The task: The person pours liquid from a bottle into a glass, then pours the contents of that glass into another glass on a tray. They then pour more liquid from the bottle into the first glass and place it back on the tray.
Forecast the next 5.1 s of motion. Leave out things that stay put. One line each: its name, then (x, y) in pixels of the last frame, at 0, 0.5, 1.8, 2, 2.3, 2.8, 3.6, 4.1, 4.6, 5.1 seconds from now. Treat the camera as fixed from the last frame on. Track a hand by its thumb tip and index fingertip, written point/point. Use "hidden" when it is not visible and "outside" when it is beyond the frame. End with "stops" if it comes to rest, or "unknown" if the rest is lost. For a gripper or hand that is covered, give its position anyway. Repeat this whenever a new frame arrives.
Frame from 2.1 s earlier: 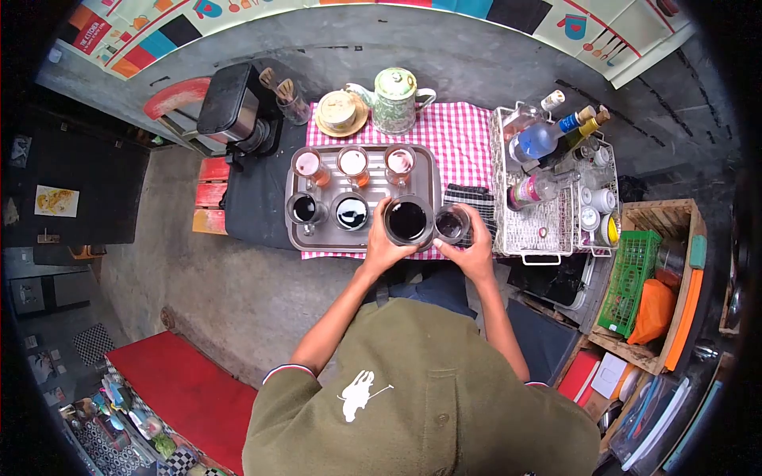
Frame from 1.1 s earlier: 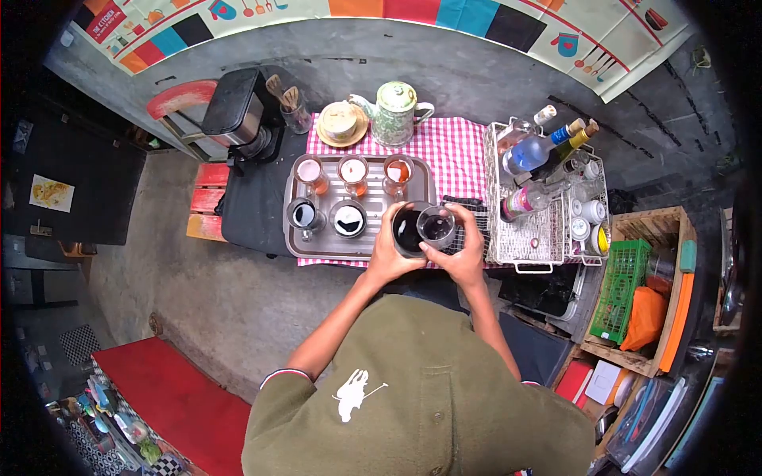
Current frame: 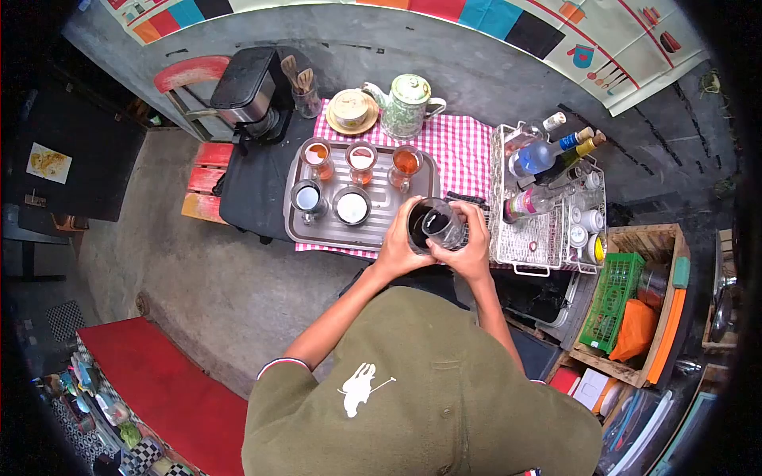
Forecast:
large wide glass of dark drink: (425, 227) (425, 228) (421, 224) (420, 222) (419, 220) (416, 217) (411, 214) (402, 213) stops
small clear glass tumbler: (443, 226) (444, 231) (440, 222) (443, 213) (443, 206) (441, 202) (449, 208) (456, 212) stops
left hand: (440, 255)/(418, 196) (440, 252)/(417, 198) (435, 246)/(414, 192) (439, 245)/(410, 191) (439, 245)/(407, 191) (436, 242)/(405, 190) (427, 237)/(395, 189) (414, 231)/(387, 190) (411, 233)/(384, 195) (408, 234)/(390, 194)
right hand: (432, 241)/(452, 205) (432, 243)/(453, 207) (433, 238)/(441, 201) (435, 232)/(447, 198) (431, 219)/(450, 197) (429, 212)/(448, 197) (437, 223)/(446, 201) stops

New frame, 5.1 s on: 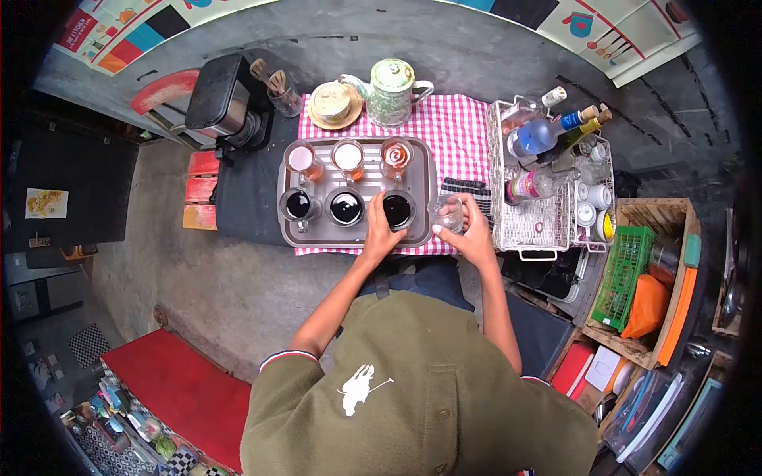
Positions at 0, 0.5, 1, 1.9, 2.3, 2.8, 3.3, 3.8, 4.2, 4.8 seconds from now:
small clear glass tumbler: (449, 214) (448, 214) (447, 215) (448, 212) (472, 202) (494, 187) (516, 177) (521, 193) (530, 194) (533, 193)
clear bottle with pink label: (533, 186) (533, 186) (533, 186) (533, 186) (533, 186) (533, 186) (537, 185) (532, 181) (534, 181) (561, 191)
left hand: (405, 229)/(382, 191) (409, 227)/(393, 182) (401, 224)/(392, 179) (439, 237)/(438, 191) (469, 219)/(467, 179) (502, 202)/(489, 166) (526, 194)/(511, 157) (530, 209)/(518, 174) (540, 212)/(524, 174) (548, 211)/(527, 174)
right hand: (434, 229)/(449, 202) (434, 229)/(449, 201) (433, 229)/(449, 203) (439, 230)/(453, 191) (464, 220)/(476, 180) (537, 222)/(545, 207) (525, 196)/(554, 174) (519, 192)/(542, 171) (521, 193)/(543, 173) (551, 205)/(566, 175)

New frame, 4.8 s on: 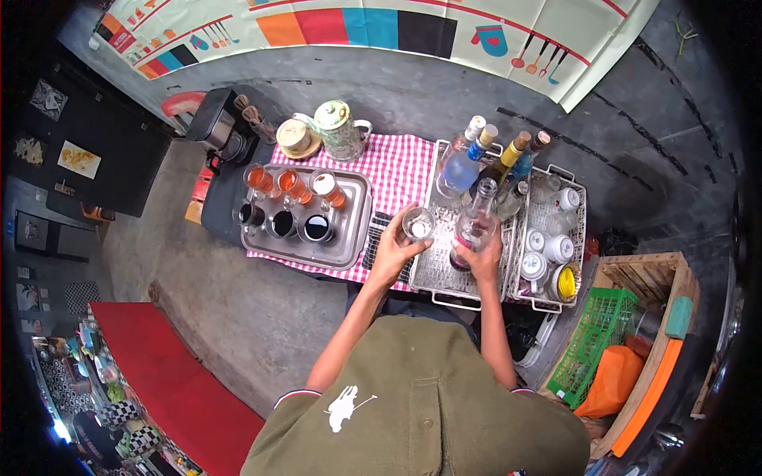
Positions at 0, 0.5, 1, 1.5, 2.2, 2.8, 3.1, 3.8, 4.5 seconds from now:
small clear glass tumbler: (417, 225) (426, 227) (419, 221) (419, 223) (427, 228) (426, 231) (422, 233) (425, 236) (421, 241)
clear bottle with pink label: (474, 230) (476, 250) (470, 271) (465, 273) (469, 276) (469, 276) (468, 278) (470, 284) (466, 286)
left hand: (430, 245)/(417, 206) (439, 245)/(427, 207) (431, 240)/(419, 200) (429, 239)/(416, 200) (436, 244)/(426, 207) (434, 247)/(423, 209) (429, 247)/(418, 211) (432, 252)/(423, 217) (427, 256)/(419, 221)
right hand: (452, 243)/(480, 213) (460, 271)/(479, 232) (455, 289)/(471, 256) (458, 296)/(470, 260) (463, 300)/(476, 265) (460, 300)/(475, 267) (460, 299)/(475, 269) (462, 303)/(477, 271) (456, 306)/(472, 274)

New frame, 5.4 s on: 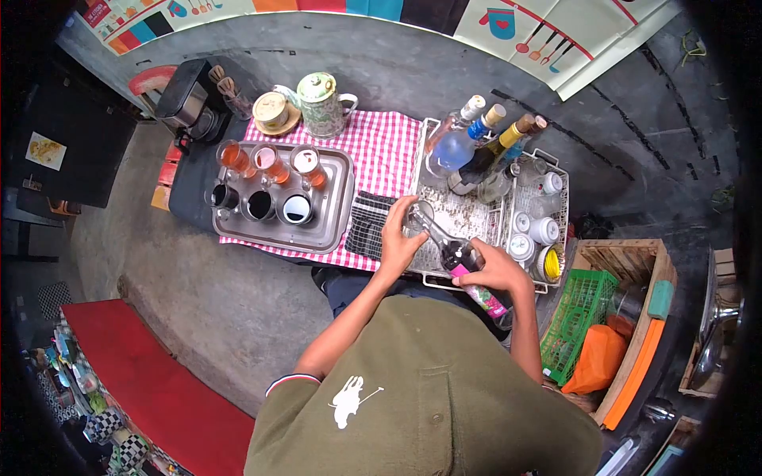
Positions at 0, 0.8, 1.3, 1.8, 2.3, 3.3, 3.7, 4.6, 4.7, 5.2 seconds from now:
small clear glass tumbler: (417, 218) (422, 215) (419, 213) (418, 212) (419, 212) (421, 208) (419, 202) (403, 190) stops
clear bottle with pink label: (463, 262) (468, 259) (465, 257) (464, 257) (464, 258) (466, 253) (463, 251) (454, 195) (449, 195) (446, 198)
left hand: (423, 234)/(415, 199) (430, 232)/(421, 196) (425, 230)/(417, 195) (424, 230)/(416, 195) (424, 231)/(417, 196) (427, 226)/(419, 190) (428, 219)/(416, 182) (420, 205)/(400, 169) (419, 203)/(399, 167) (415, 209)/(396, 176)
right hand: (457, 284)/(468, 253) (462, 280)/(471, 250) (459, 279)/(470, 251) (458, 278)/(468, 250) (457, 279)/(468, 250) (459, 277)/(472, 248) (456, 271)/(462, 238) (436, 214)/(462, 177) (432, 210)/(458, 177) (424, 211)/(453, 185)

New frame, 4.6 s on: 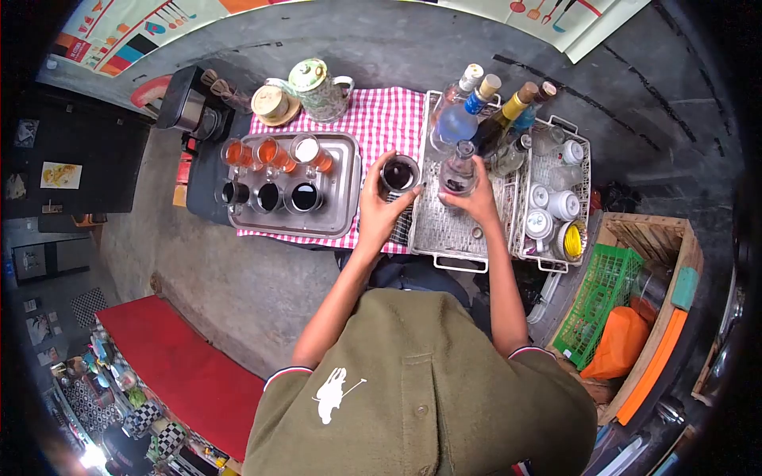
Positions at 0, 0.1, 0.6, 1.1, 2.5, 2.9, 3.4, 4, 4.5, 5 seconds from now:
large wide glass of dark drink: (305, 199) (305, 199) (305, 199) (305, 199) (305, 199) (305, 199) (305, 199) (303, 205) (288, 213) (261, 213)
small clear glass tumbler: (398, 176) (396, 175) (397, 180) (389, 190) (312, 232) (316, 228) (314, 224) (314, 229) (308, 230) (267, 225)
left hand: (416, 190)/(393, 153) (415, 189)/(391, 152) (413, 194)/(391, 160) (405, 206)/(386, 169) (290, 257)/(296, 216) (303, 225)/(291, 183) (308, 218)/(301, 172) (305, 223)/(300, 176) (291, 236)/(280, 177) (266, 242)/(255, 181)
right hand: (440, 196)/(466, 154) (437, 191)/(464, 153) (429, 191)/(460, 161) (450, 195)/(491, 174) (298, 240)/(323, 219) (301, 236)/(326, 215) (301, 235)/(324, 211) (303, 239)/(323, 214) (292, 241)/(319, 212) (253, 238)/(277, 206)

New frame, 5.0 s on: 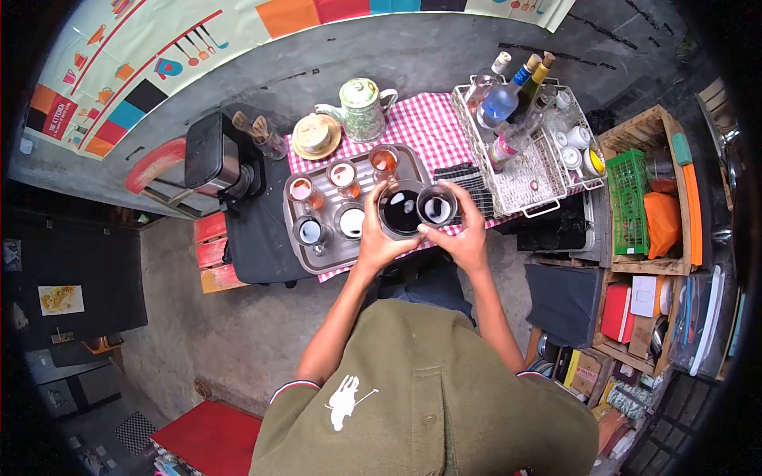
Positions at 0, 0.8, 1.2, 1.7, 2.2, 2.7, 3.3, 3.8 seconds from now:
small clear glass tumbler: (437, 206) (417, 206) (412, 203) (411, 207) (416, 215) (419, 218) (425, 219) (425, 218)
left hand: (420, 236)/(383, 182) (414, 241)/(378, 185) (413, 237)/(378, 183) (415, 241)/(381, 186) (420, 247)/(387, 190) (422, 247)/(388, 191) (425, 247)/(393, 191) (426, 247)/(396, 191)
right hand: (422, 227)/(441, 184) (406, 229)/(424, 185) (404, 225)/(416, 181) (405, 229)/(416, 186) (410, 236)/(420, 194) (413, 237)/(421, 196) stops

